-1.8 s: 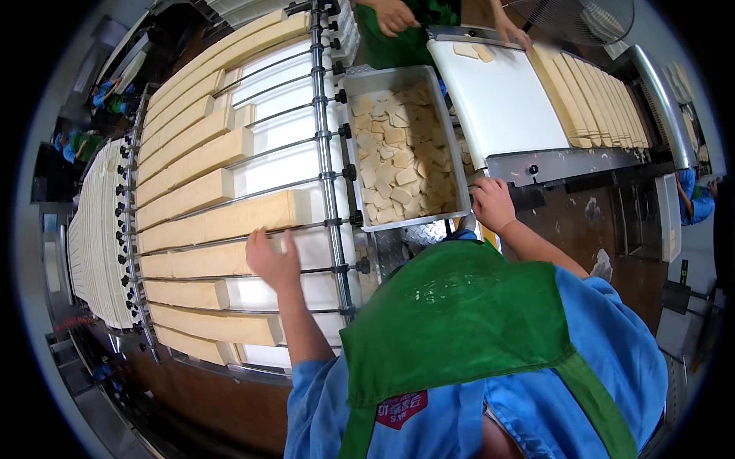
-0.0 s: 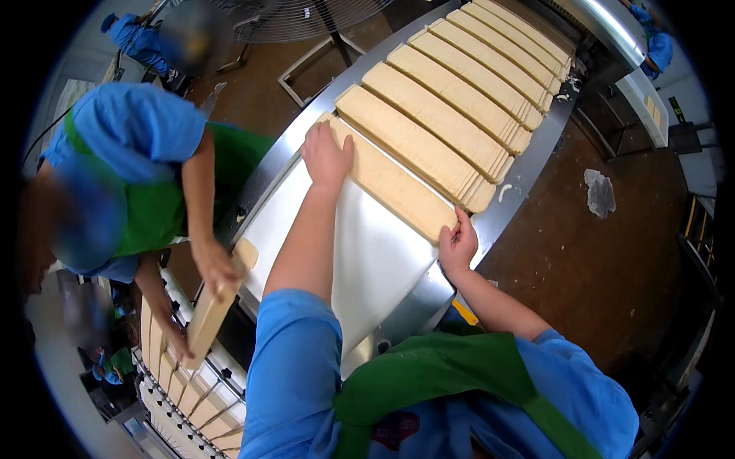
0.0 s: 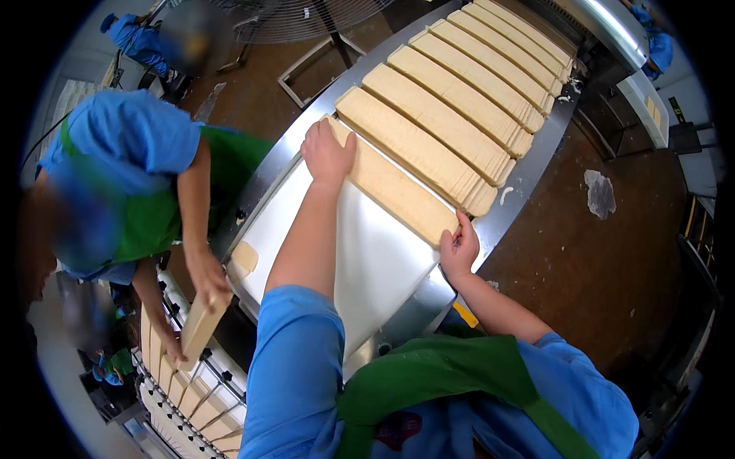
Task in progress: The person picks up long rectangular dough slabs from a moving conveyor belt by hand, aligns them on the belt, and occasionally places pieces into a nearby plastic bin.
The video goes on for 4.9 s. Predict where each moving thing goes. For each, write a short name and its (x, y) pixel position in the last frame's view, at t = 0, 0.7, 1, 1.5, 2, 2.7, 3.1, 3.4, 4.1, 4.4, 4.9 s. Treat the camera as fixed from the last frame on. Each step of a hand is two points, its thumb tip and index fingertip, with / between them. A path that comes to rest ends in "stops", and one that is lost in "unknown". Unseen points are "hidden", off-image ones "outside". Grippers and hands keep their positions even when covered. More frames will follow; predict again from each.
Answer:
long dough slab: (393, 184) (319, 308) (316, 349) (304, 451) outside outside stops
long dough slab: (413, 151) (413, 151) (413, 151) (413, 151) (413, 151) (413, 151) (413, 151) (413, 151) (372, 200) (375, 206) (325, 290)
small dough end piece: hidden hidden hidden hidden (325, 458) (342, 395) hidden hidden hidden hidden hidden
left hand: (350, 135)/(328, 119) (272, 295)/(250, 306) (290, 346)/(276, 350) (275, 452)/(279, 448) (288, 458)/outside (293, 450)/(289, 450) (287, 415)/(284, 414) (306, 378)/(301, 374) (319, 232)/(312, 223) (336, 155)/(311, 142) (272, 260)/(243, 271)
right hand: (445, 232)/(457, 212) (390, 299)/(384, 268) (384, 309)/(359, 279) (336, 430)/(315, 421) (328, 458)/(308, 453) (341, 397)/(333, 382) (380, 354)/(374, 348) (439, 270)/(439, 259) (427, 243)/(440, 225) (427, 247)/(438, 230) (386, 299)/(384, 273)

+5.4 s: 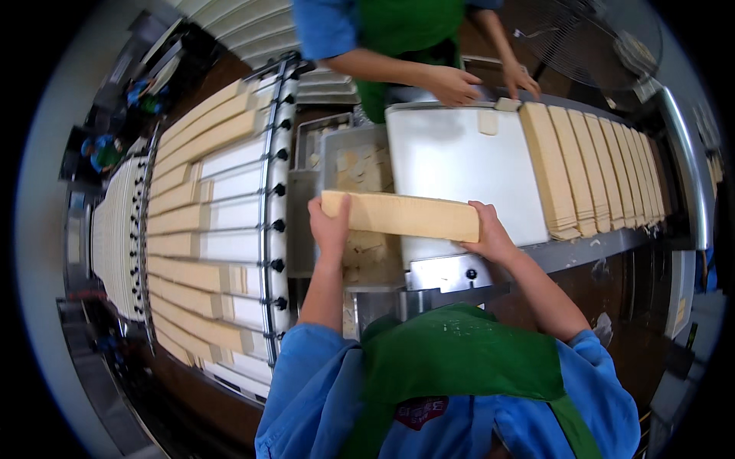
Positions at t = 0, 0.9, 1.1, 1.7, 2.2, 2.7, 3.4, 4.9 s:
long dough slab: (402, 216) (228, 244) (206, 247) stops
long dough slab: (565, 169) (565, 169) (565, 169) (565, 169) (565, 169) (539, 169) (516, 181) (275, 311)
left hand: (350, 197)/(328, 197) (220, 241)/(212, 235) (238, 256)/(232, 250) (305, 282)/(306, 278) (411, 245)/(412, 243) (503, 168)/(503, 162) (518, 133)/(505, 107) (222, 286)/(226, 290)
right hand: (463, 242)/(470, 202) (262, 246)/(262, 236) (273, 239)/(273, 232) (413, 293)/(409, 287) (554, 248)/(561, 245) (553, 229)/(567, 225) (541, 233)/(552, 223) (315, 329)/(308, 303)

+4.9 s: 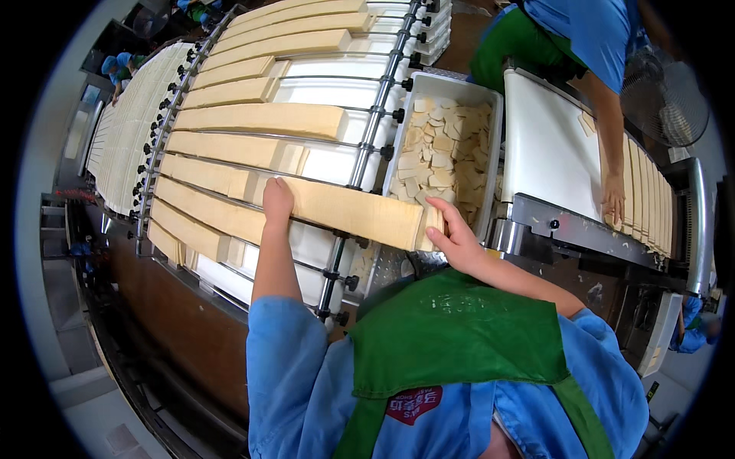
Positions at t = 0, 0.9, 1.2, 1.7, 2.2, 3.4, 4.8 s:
long dough slab: (350, 213) (295, 199) (267, 192) stops
long dough slab: (615, 180) (615, 180) (615, 180) (615, 180) (615, 180) (587, 183) (304, 284)
small dough end piece: (432, 226) (384, 218) (367, 218) hidden hidden hidden hidden
short dough block: hidden (355, 212) (308, 228) (297, 235) (286, 224) hidden hidden
left hand: (279, 174)/(278, 182) (358, 220)/(336, 201) (330, 236)/(293, 219) (313, 242)/(291, 223) (301, 222)/(283, 210) (604, 148)/(600, 123) (223, 265)/(232, 267)
right hand: (429, 232)/(428, 202) (382, 230)/(378, 216) (376, 234)/(367, 218) (460, 216)/(463, 202) (529, 212)/(527, 205) (596, 227)/(606, 225) (383, 291)/(367, 265)

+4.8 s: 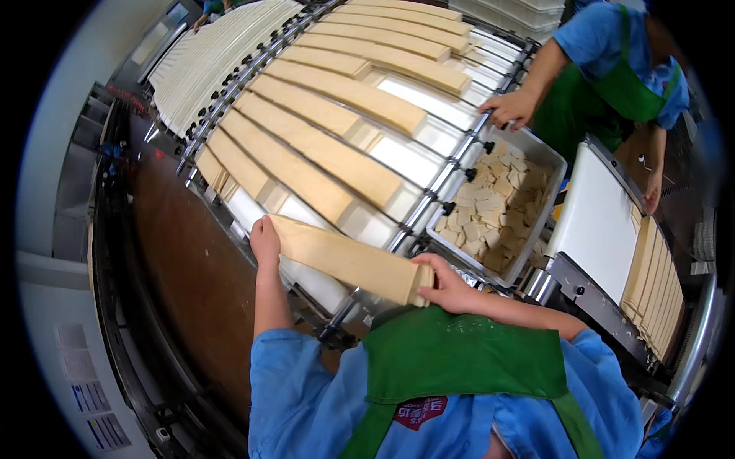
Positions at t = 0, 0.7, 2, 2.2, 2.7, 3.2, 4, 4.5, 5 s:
long dough slab: (345, 259) (263, 243) (231, 198) stops
long dough slab: (638, 264) (638, 264) (638, 264) (638, 264) (638, 264) (638, 264) (616, 258) (590, 227) (554, 220)
small dough end piece: (423, 285) (323, 287) (403, 274) (465, 242) hidden hidden hidden hidden hidden
left hand: (265, 214)/(272, 220) (237, 193)/(238, 201) (328, 232)/(331, 229) (357, 240)/(361, 236) (432, 232)/(434, 231) (545, 236)/(543, 234) (637, 232)/(642, 212) (594, 191)/(587, 165) (539, 180)/(521, 165)
right hand: (419, 290)/(414, 261) (308, 276)/(312, 264) (402, 254)/(400, 258) (484, 261)/(487, 248) (547, 280)/(546, 273) (617, 305)/(617, 310) (605, 296)/(616, 303) (591, 279)/(600, 275) (582, 264)/(599, 240)

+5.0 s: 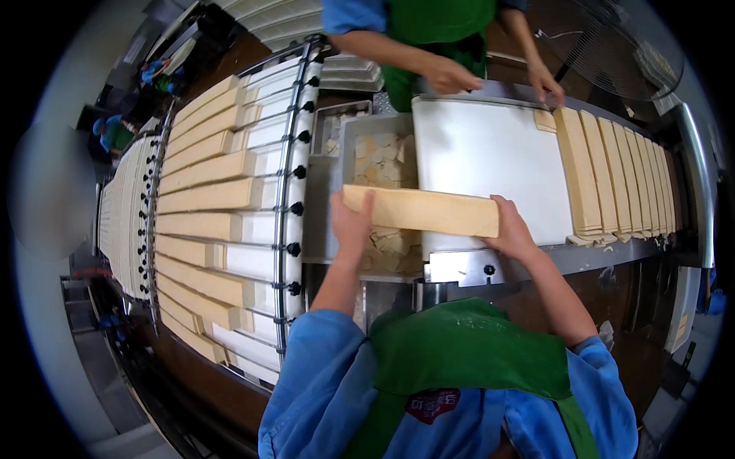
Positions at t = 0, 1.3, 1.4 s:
long dough slab: (421, 212) (228, 264) (228, 264)
left hand: (370, 193)/(345, 189) (265, 261)/(248, 251) (272, 265)/(254, 253)
right hand: (483, 236)/(492, 196) (291, 268)/(285, 241) (292, 269)/(286, 241)

